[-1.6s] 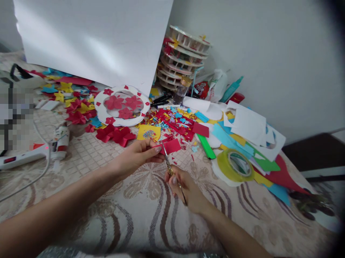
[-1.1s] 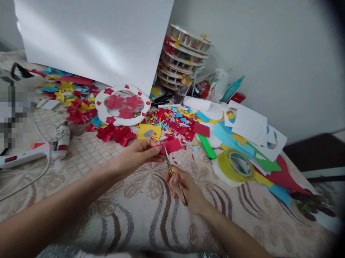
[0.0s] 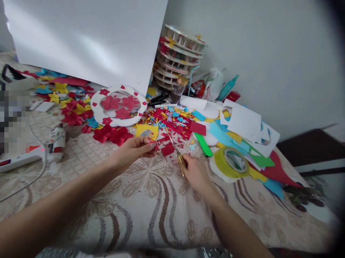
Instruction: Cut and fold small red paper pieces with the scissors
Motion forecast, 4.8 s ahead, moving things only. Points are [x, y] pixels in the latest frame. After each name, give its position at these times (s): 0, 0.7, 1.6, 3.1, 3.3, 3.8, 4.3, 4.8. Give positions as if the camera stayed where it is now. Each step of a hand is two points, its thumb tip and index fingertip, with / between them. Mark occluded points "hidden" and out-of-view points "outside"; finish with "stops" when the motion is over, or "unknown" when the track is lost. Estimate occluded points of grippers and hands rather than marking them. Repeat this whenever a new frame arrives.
gold-handled scissors: [180, 157] hidden [198, 166] stops
small red paper square: [156, 146] [163, 157] [164, 161] [167, 156] [166, 155] [165, 157] stops
left hand: [158, 146]/[153, 149] [165, 160]/[163, 163] [165, 158]/[162, 161] [166, 158]/[163, 159] [166, 159]/[163, 160] [165, 159]/[163, 158] [166, 160]/[161, 154] [166, 160]/[160, 154]
right hand: [177, 162]/[181, 167] [166, 160]/[166, 161] [166, 162]/[170, 168] [169, 160]/[170, 160] [170, 158]/[170, 161] stops

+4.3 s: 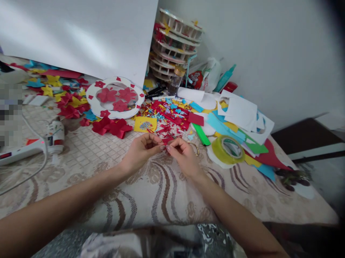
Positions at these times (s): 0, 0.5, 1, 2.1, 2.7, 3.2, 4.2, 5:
left hand: [165, 148]/[160, 143] [166, 148]/[160, 143] [166, 148]/[160, 143] [165, 144]/[162, 142] [164, 141]/[166, 151] [165, 142]/[161, 150] [167, 147]/[165, 152] [164, 151]/[166, 152]
right hand: [168, 147]/[171, 150] [168, 147]/[171, 151] [170, 143]/[170, 144] [168, 145]/[170, 151] [171, 144]/[172, 150] [175, 143]/[170, 137] [169, 147]/[168, 147] [171, 149]/[166, 149]

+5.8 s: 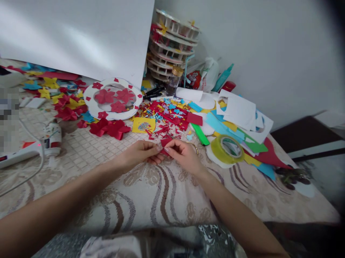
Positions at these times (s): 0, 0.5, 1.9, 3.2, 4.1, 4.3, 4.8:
left hand: [164, 149]/[163, 155] [161, 149]/[163, 151] [162, 153]/[162, 147] [163, 142]/[162, 152] [164, 147]/[163, 152] [164, 150]/[163, 150] [160, 151]/[164, 143]

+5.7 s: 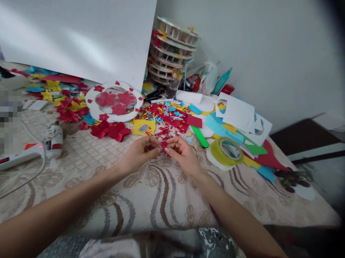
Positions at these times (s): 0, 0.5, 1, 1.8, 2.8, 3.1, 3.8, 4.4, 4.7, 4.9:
small red paper square: [164, 145] [162, 152] [162, 152] [162, 151] [159, 148] [164, 151] stops
left hand: [164, 152]/[161, 147] [164, 155]/[161, 158] [165, 151]/[161, 157] [165, 154]/[162, 158] [162, 146]/[159, 153] [164, 150]/[162, 156] [164, 150]/[161, 156] stops
right hand: [166, 149]/[168, 144] [164, 151]/[166, 154] [165, 152]/[166, 154] [166, 152]/[164, 152] [168, 155]/[157, 153] [169, 147]/[165, 153] [166, 149]/[167, 155] [167, 152]/[168, 144] [168, 151]/[167, 147] [169, 152]/[164, 151]

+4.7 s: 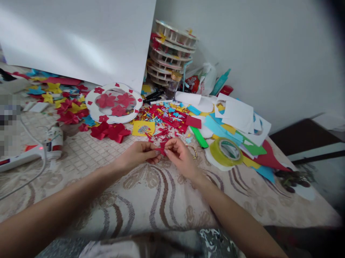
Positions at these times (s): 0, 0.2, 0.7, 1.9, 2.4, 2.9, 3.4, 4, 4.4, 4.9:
left hand: [162, 154]/[160, 156] [161, 153]/[159, 154] [163, 156]/[161, 158] [164, 161]/[161, 161] [164, 155]/[160, 159] [162, 152]/[159, 157] [160, 152]/[159, 154] [164, 152]/[161, 157] [165, 154]/[161, 158] [165, 155]/[161, 159]
right hand: [167, 152]/[166, 148] [168, 153]/[163, 152] [163, 153]/[164, 154] [161, 153]/[163, 151] [163, 151]/[164, 148] [164, 155]/[163, 155] [165, 152]/[163, 153] stops

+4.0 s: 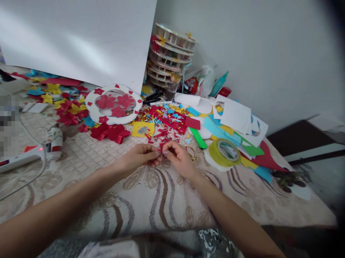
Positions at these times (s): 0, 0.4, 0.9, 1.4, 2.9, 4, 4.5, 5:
left hand: [163, 153]/[160, 158] [164, 155]/[161, 159] [165, 155]/[161, 160] [163, 155]/[161, 159] [162, 162]/[160, 163] [165, 155]/[162, 158] [165, 158]/[162, 163] [162, 154]/[160, 156]

